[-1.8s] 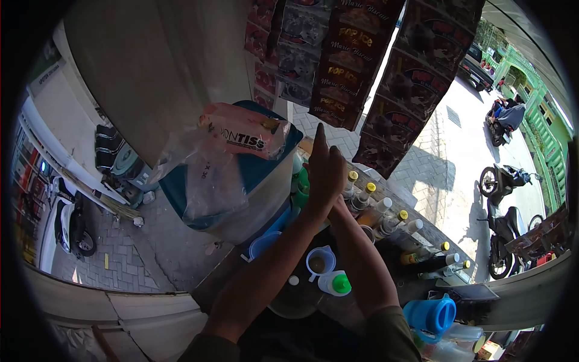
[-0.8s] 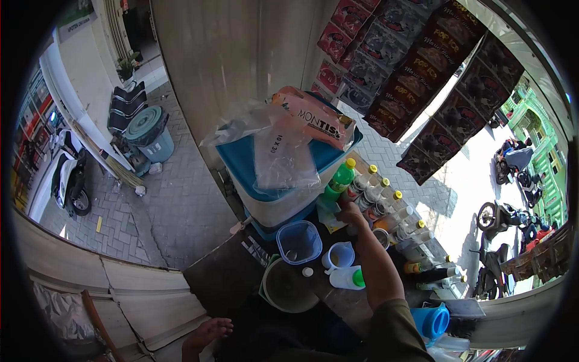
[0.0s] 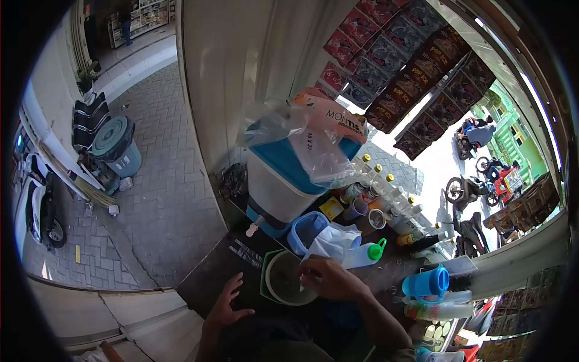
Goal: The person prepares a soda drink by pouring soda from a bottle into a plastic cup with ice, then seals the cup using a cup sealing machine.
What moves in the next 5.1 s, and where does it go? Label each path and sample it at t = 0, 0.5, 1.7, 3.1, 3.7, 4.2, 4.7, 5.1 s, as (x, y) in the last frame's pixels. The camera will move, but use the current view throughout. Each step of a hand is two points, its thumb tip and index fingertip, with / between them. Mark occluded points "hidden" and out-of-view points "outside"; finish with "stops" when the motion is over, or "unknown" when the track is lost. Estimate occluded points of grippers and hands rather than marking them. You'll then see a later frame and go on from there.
white plastic carrier bag: (331, 244) (185, 302) (180, 285) (184, 283) (175, 252) (238, 283) (219, 300) (299, 317)
clear crinkled plastic bag: (245, 252) (245, 252) (245, 252) (232, 247) (203, 265) (256, 298) (344, 339) (350, 334)
left hand: (254, 311)/(243, 280) (185, 311)/(190, 314) (184, 291)/(179, 290) (186, 290)/(184, 290) (196, 273)/(183, 264) (236, 288)/(235, 283) (213, 307)/(208, 306) (306, 308)/(300, 307)
right hand: (305, 277)/(301, 272) (231, 290)/(233, 287) (246, 267)/(247, 259) (233, 246)/(235, 245) (206, 253)/(208, 250) (265, 297)/(262, 296) (365, 348)/(366, 346) (361, 325)/(361, 323)

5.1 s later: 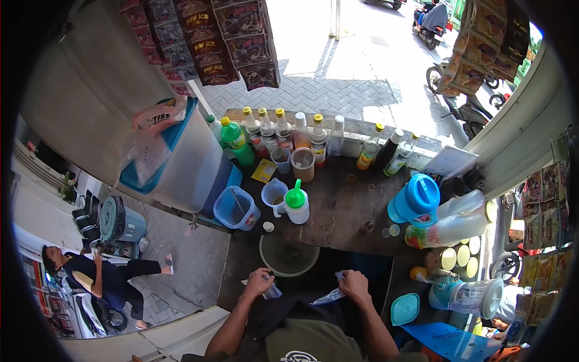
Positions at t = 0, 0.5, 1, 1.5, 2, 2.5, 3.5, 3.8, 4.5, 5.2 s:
white plastic carrier bag: (271, 290) (316, 274) (243, 285) (227, 289) (230, 292) (227, 277) (227, 291) (226, 282) (227, 288) (227, 294)
teal ribbed lid: (405, 309) (405, 309) (402, 305) (240, 232) (230, 207) (233, 206) (234, 204) (240, 205) (238, 204) (240, 190)
blue square container: (236, 208) (236, 208) (236, 208) (236, 208) (236, 208) (236, 208) (236, 208) (239, 209) (236, 208) (244, 198)
left hand: (273, 279)/(270, 279) (315, 266)/(306, 266) (239, 278)/(235, 280) (221, 288)/(217, 292) (222, 293)/(221, 295) (219, 275)/(216, 278) (220, 286)/(221, 289) (216, 283)/(221, 284) (225, 289)/(223, 288) (222, 290)/(220, 290)
right hand: (339, 281)/(342, 277) (367, 278)/(368, 277) (385, 307)/(392, 307) (258, 232)/(263, 233) (232, 215)/(245, 204) (222, 226)/(226, 186) (210, 217)/(215, 187) (221, 218)/(220, 194) (222, 226)/(221, 208) (246, 238)/(242, 222)

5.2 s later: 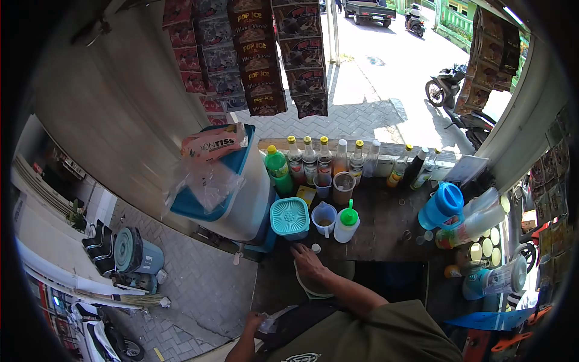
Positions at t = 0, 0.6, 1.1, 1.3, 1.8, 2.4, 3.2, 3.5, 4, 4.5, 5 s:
white plastic carrier bag: (274, 319) (295, 304) (298, 301) (305, 298) (350, 272) (388, 211) stops
small white bottle cap: (316, 248) (318, 250) (319, 256) (395, 264) (487, 265) stops
squeeze bottle with green cap: (346, 224) (346, 224) (346, 224) (346, 224) (346, 224) (369, 203) (361, 216) stops
left hand: (267, 316)/(264, 317) (298, 297)/(292, 288) (305, 297)/(303, 288) (308, 296)/(307, 290) (355, 256)/(355, 252) (390, 223)/(375, 206) (366, 231)/(350, 219) (360, 239)/(345, 227) (323, 302)/(315, 304) (338, 291)/(330, 294) (485, 274)/(492, 257)
right hand: (296, 261)/(292, 246) (323, 255)/(321, 244) (324, 264)/(322, 252) (397, 267)/(400, 260) (484, 267)/(489, 258) (480, 268)/(487, 258) (481, 268)/(488, 255) (482, 266)/(489, 258) (483, 266)/(489, 258) (481, 263)/(489, 255) (476, 263)/(491, 260)

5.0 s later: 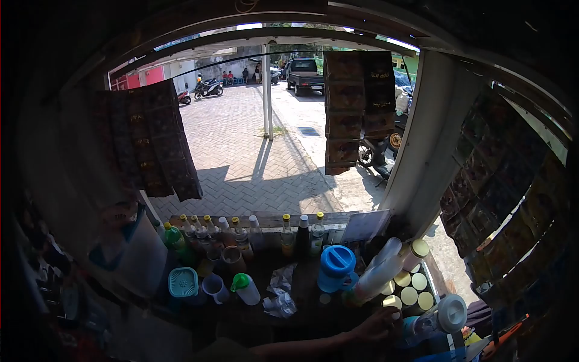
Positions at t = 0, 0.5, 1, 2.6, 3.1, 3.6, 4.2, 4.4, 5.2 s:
small white bottle cap: (395, 315) (395, 315) hidden hidden hidden hidden (245, 341) (206, 346) (232, 341)
glass bottle with orange syrup: (378, 323) (385, 323) (385, 325) hidden hidden hidden (260, 344) (231, 351) (250, 356)
right hand: (381, 318)/(402, 311) (382, 331)/(401, 312) (388, 317)/(389, 313) unknown

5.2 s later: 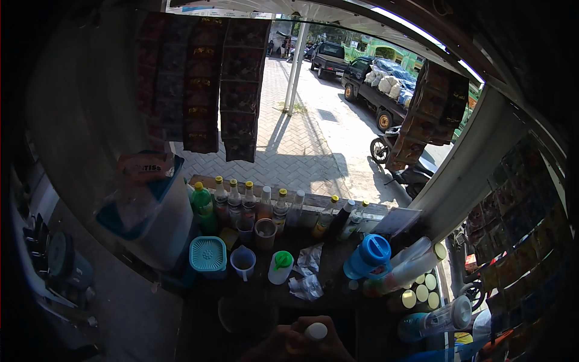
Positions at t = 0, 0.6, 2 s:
small white bottle cap: (316, 331) (344, 211) hidden
glass bottle with orange syrup: (312, 344) (322, 227) (306, 216)
left hand: (306, 350)/(307, 332) (252, 290)/(250, 294) (252, 294)/(242, 300)
right hand: (290, 332)/(295, 336) (331, 203)/(333, 208) (307, 207)/(318, 197)

